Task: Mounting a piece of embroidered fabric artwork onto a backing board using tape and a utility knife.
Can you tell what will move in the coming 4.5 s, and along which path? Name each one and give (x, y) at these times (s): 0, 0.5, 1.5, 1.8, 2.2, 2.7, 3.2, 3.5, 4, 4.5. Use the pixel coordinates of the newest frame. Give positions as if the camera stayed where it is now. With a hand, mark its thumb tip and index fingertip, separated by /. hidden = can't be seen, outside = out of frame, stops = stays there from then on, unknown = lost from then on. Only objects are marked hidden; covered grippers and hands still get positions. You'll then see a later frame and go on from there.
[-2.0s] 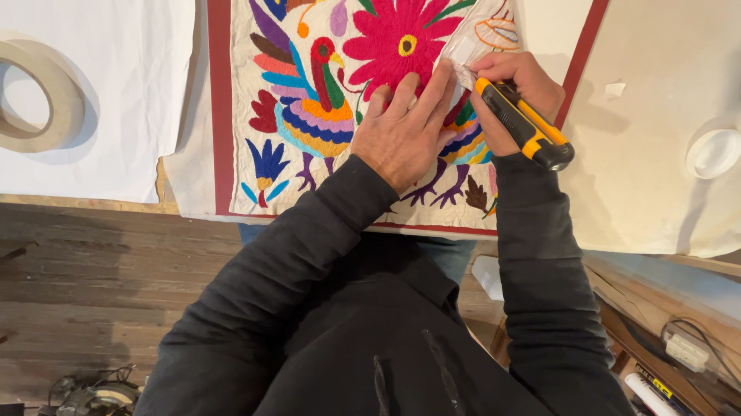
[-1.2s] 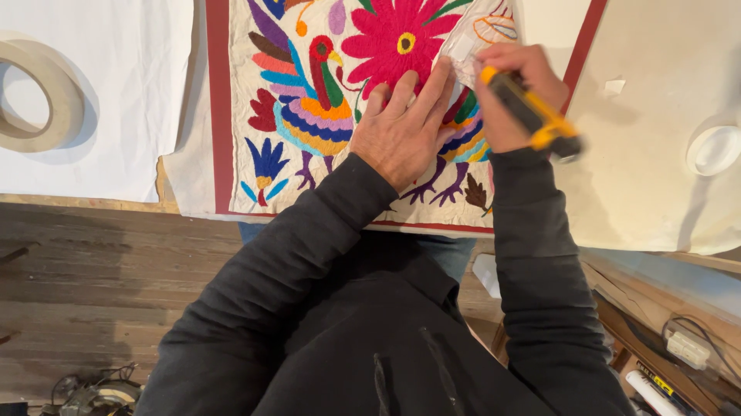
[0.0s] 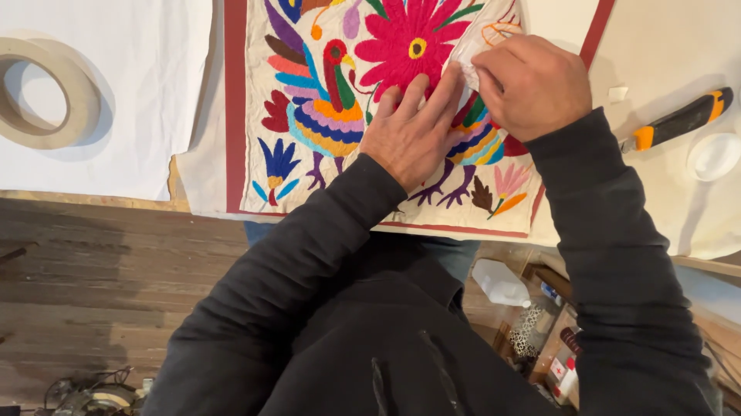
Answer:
right hand: (486, 68)/(486, 65) (478, 62)/(490, 66) (486, 47)/(499, 47) (486, 47)/(497, 46) (479, 54)/(486, 52) (475, 64)/(482, 60) (474, 63)/(483, 61) (473, 65)/(485, 66) (476, 60)/(486, 58) (474, 66)/(485, 66)

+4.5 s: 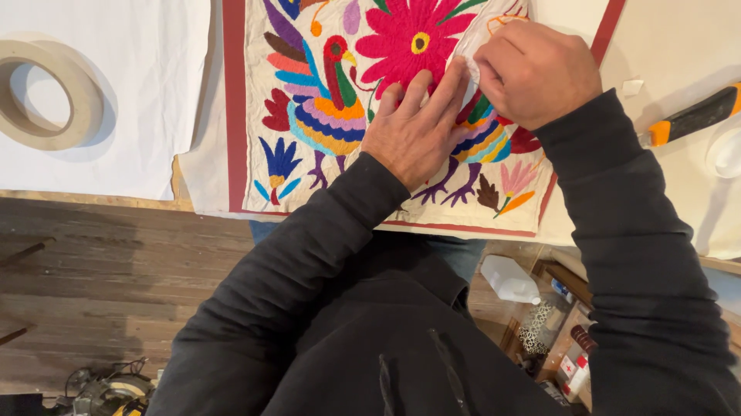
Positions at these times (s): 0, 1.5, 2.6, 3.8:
colorful embroidered fabric: (403, 87) (405, 87) (421, 86) (418, 71)
small white tape backing piece: (471, 52) hidden (706, 65) (706, 65)
left hand: (470, 129)/(459, 72) (467, 132)/(460, 78) (473, 130)/(466, 74) outside

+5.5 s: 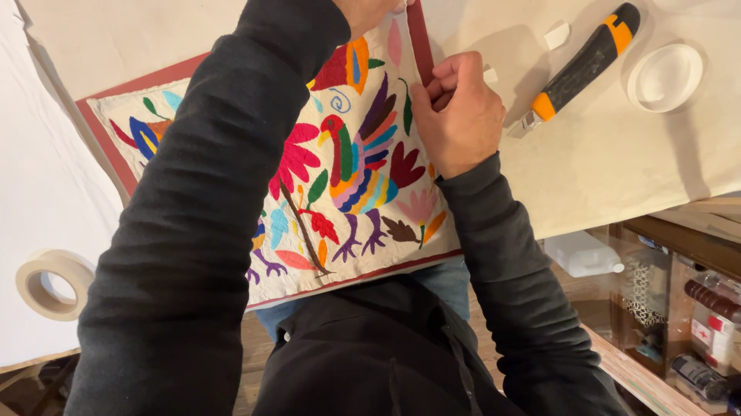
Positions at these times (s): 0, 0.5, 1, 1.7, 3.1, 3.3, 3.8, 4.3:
colorful embroidered fabric: (284, 171) (285, 173) (283, 173) (277, 192) (258, 201) (258, 201) (268, 209) (277, 215)
right hand: (417, 87)/(444, 74) (416, 85)/(441, 74) (418, 83)/(433, 83) (416, 74)/(386, 38) (411, 131)/(422, 125) (431, 212)/(421, 190) (458, 258)/(470, 255) (481, 260)/(497, 266)

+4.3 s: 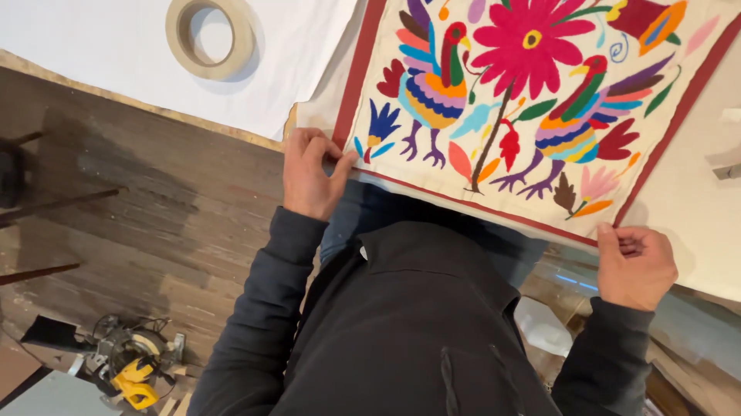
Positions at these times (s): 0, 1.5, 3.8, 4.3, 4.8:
colorful embroidered fabric: (515, 81) (518, 71) hidden outside outside

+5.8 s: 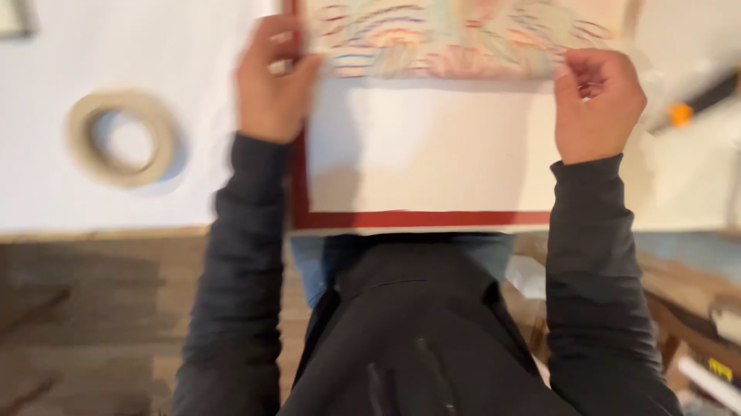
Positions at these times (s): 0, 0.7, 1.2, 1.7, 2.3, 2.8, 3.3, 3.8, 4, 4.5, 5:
black and orange utility knife: (706, 97) (706, 97) (706, 97) (706, 97) (706, 97) (706, 97) (694, 91) (726, 60) (682, 42) (614, 29) (613, 24)
colorful embroidered fabric: (463, 32) (469, 25) (484, 3) (487, 13) (473, 11) (455, 24) (456, 29) (458, 27) (461, 30) (461, 28) (452, 25)
left hand: (316, 58)/(299, 27) outside (570, 106)/(602, 55) (590, 124)/(615, 63) (583, 124)/(612, 69) (575, 119)/(606, 66) (577, 115)/(605, 62) (579, 127)/(602, 65) (581, 124)/(600, 61) (581, 126)/(594, 63) (576, 127)/(587, 62)

